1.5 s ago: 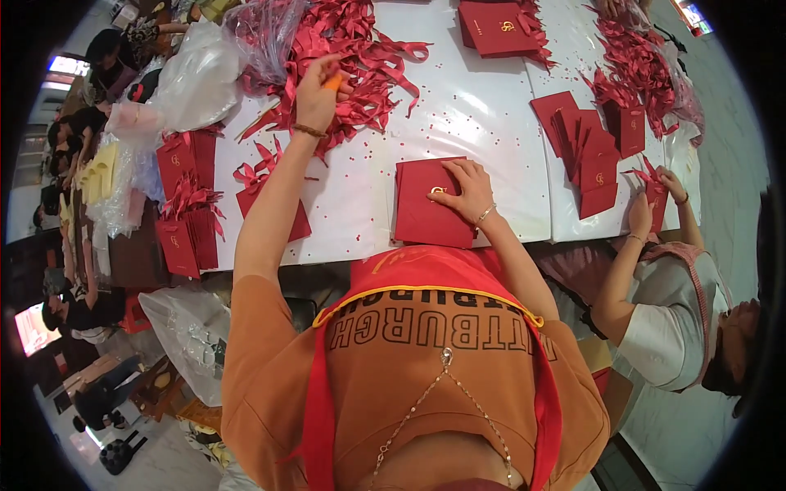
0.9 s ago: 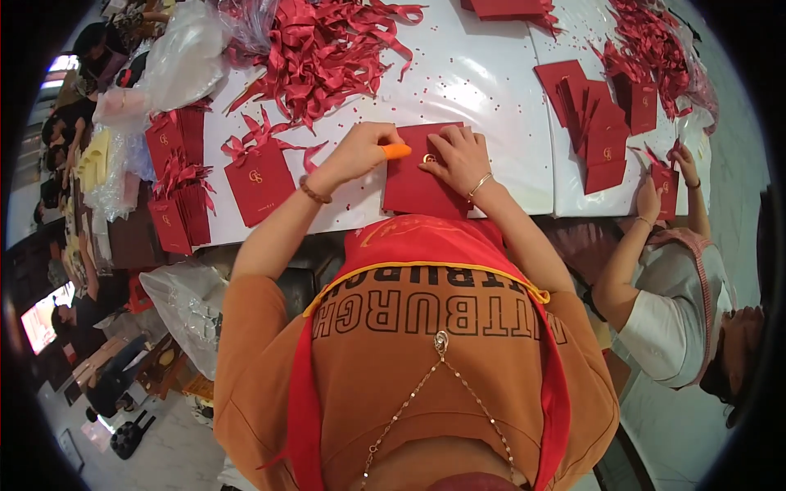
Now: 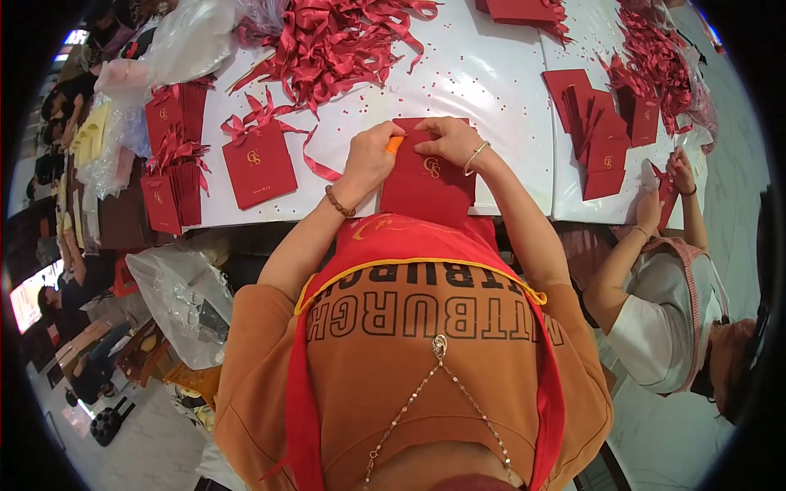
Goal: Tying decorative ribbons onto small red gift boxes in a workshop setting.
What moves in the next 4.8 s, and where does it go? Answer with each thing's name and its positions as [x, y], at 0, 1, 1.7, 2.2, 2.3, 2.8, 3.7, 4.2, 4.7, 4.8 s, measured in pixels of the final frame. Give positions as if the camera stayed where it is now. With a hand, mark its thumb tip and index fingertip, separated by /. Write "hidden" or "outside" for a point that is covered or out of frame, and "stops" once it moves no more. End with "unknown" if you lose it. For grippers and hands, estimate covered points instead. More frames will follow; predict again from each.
red satin ribbon: [317, 163] [329, 163] [336, 157] [339, 157] [338, 153] [373, 152] [373, 153] [350, 153] [389, 136] [411, 119]
left hand: [398, 139]/[402, 133] [406, 142]/[411, 137] [413, 146]/[414, 140] [417, 149]/[418, 140] [416, 143]/[415, 133] [401, 127]/[394, 128] [384, 88]/[385, 94] [308, 182]/[315, 153] [377, 118]/[381, 113] [398, 133]/[400, 128]

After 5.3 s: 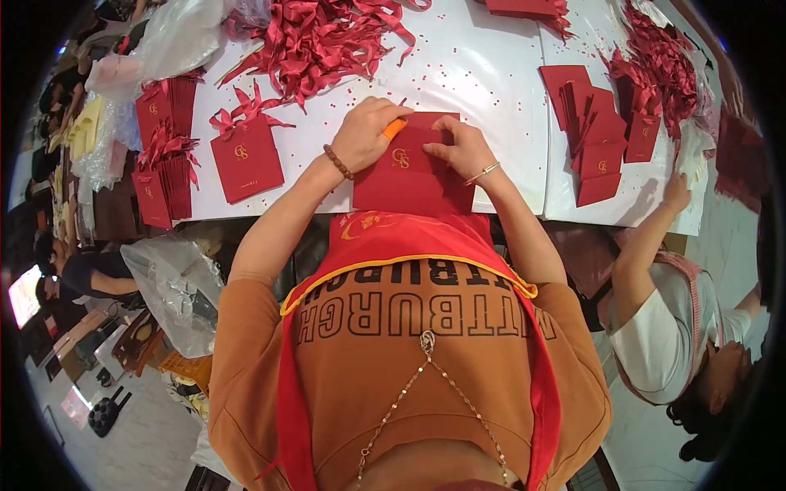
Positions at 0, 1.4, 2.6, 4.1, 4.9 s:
red paper gift bag with gold logo: [400, 164] [398, 167] [391, 172] [378, 178] [427, 153]
red satin ribbon: [400, 104] [347, 143] [342, 144] [360, 170] [396, 111]
left hand: [400, 125]/[408, 113] [408, 146]/[410, 129] [412, 143]/[407, 133] [404, 115]/[401, 118] [397, 115]/[382, 95]
right hand: [427, 148]/[436, 132] [423, 146]/[424, 131] [421, 151]/[421, 138] [405, 157]/[408, 144] [474, 116]/[460, 103]

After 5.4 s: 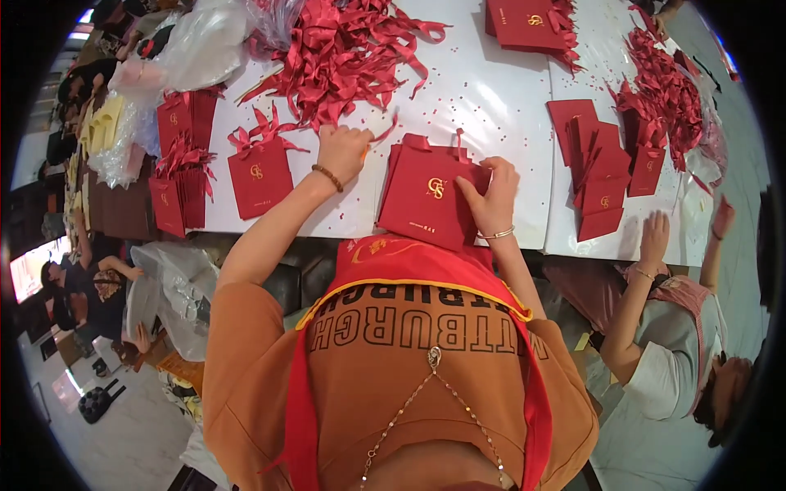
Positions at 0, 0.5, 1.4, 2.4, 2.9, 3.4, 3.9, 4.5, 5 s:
red paper gift bag with gold logo: [432, 196] [430, 198] [431, 204] [427, 212] [427, 209] [427, 209] [423, 212] [417, 214] [417, 207]
red satin ribbon: [424, 142] [420, 140] [417, 146] [412, 151] [410, 151] hidden hidden hidden hidden
red satin ribbon: [378, 135] [318, 158] [332, 160] [339, 167] [339, 167] [343, 167] [339, 153] [364, 193] [385, 183]
left hand: [363, 141]/[366, 139] [360, 199]/[360, 185] [393, 187]/[394, 181] [408, 176]/[408, 171] [407, 173]/[407, 170] [411, 172]/[414, 156] [409, 183]/[399, 166] [401, 173]/[403, 178] [395, 113]/[393, 118]
right hand: [465, 177]/[481, 163] [428, 186]/[427, 170] [428, 180]/[427, 166] [423, 183]/[420, 166] [423, 181]/[420, 163] [424, 181]/[419, 163] [419, 185]/[415, 165] [409, 191]/[410, 182] [410, 186]/[413, 176]

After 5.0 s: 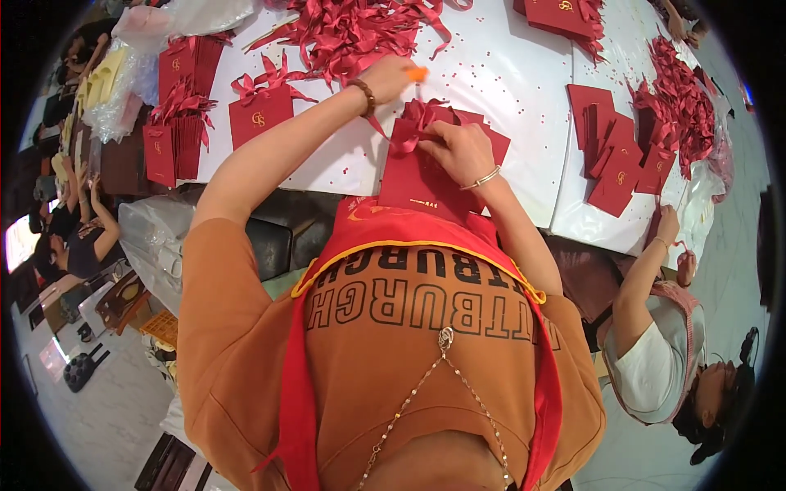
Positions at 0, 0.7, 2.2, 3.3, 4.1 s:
red satin ribbon: [395, 141] [388, 138] [446, 127] stops
left hand: [415, 71]/[411, 77] [398, 98]/[382, 96] [441, 138]/[440, 133] [437, 139]/[447, 123] [439, 138]/[449, 124]
right hand: [423, 145]/[427, 135] [427, 137]/[432, 124] [454, 147]/[459, 136] [450, 147]/[452, 134] [452, 147]/[453, 134]

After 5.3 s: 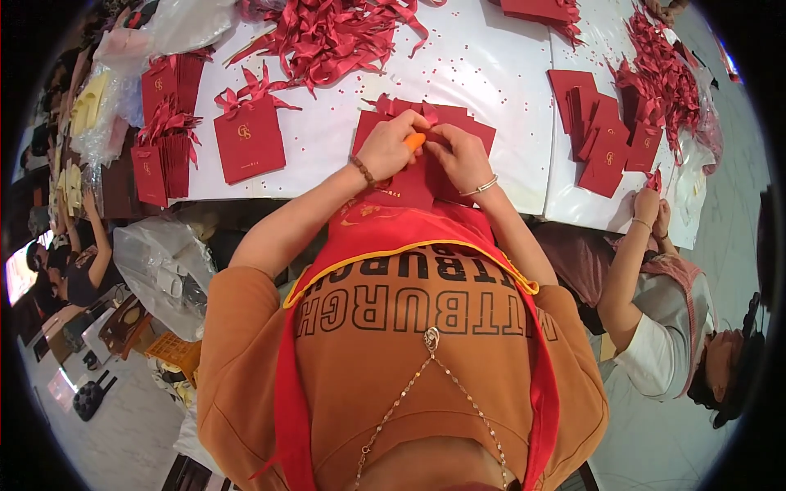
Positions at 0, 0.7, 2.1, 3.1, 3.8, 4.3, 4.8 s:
red paper gift bag with gold logo: [395, 162] [386, 163] [390, 159] [389, 145] [246, 146] [246, 138] [246, 138]
red satin ribbon: [424, 122] [378, 166] [388, 155] [402, 96] [217, 114] [239, 97] [239, 97]
red paper gift bag with gold logo: [452, 178] [452, 178] [452, 178] [452, 178] [415, 156] [433, 146] [432, 151]
left hand: [425, 139]/[423, 129] [414, 101]/[409, 109] [391, 112]/[395, 110] [357, 49]/[363, 44] [235, 127]/[214, 113] [242, 94]/[232, 82] [360, 91]/[361, 86]
right hand: [431, 143]/[432, 130] [417, 145]/[418, 134] [426, 143]/[429, 131] [417, 137]/[427, 114] [414, 119]/[415, 102] [452, 130]/[463, 109] [430, 141]/[443, 113]

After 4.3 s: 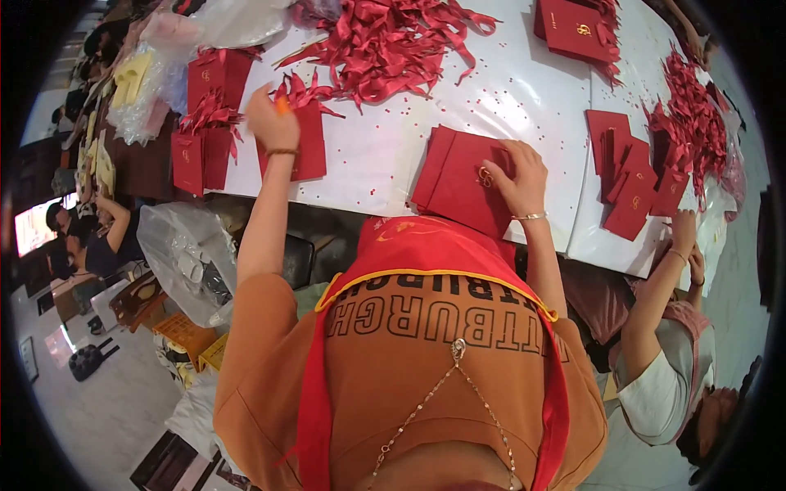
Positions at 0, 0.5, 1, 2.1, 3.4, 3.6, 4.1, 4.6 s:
red paper gift bag with gold logo: [474, 184] [466, 184] [464, 183] [459, 185] stops
red satin ribbon: hidden [402, 100] [404, 110] [401, 121] [400, 125] stops
left hand: [288, 100]/[279, 88] [404, 112]/[406, 108] [419, 141]/[424, 130] [438, 156]/[435, 154] [441, 160]/[432, 164] [439, 160]/[432, 165] [440, 168]/[434, 166] [443, 167]/[437, 162]
right hand: [489, 163]/[502, 143] [467, 171]/[482, 144] [457, 162]/[469, 148] [453, 160]/[459, 142] [454, 163]/[454, 144] stops

